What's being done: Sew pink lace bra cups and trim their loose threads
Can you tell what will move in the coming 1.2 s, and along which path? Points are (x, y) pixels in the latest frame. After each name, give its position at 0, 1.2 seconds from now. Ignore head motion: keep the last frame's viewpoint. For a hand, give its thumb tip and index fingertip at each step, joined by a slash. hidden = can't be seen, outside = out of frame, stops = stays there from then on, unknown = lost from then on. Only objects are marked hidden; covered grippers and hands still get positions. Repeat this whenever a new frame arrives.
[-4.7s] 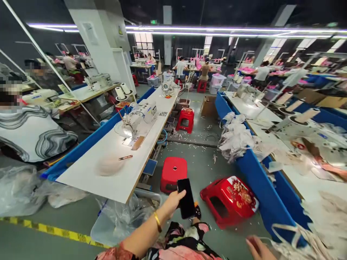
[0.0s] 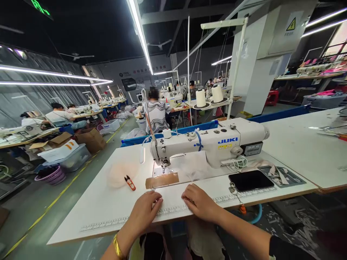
left hand: (161, 198)/(162, 201) (146, 216)/(150, 217)
right hand: (186, 199)/(184, 201) (176, 180)/(175, 181)

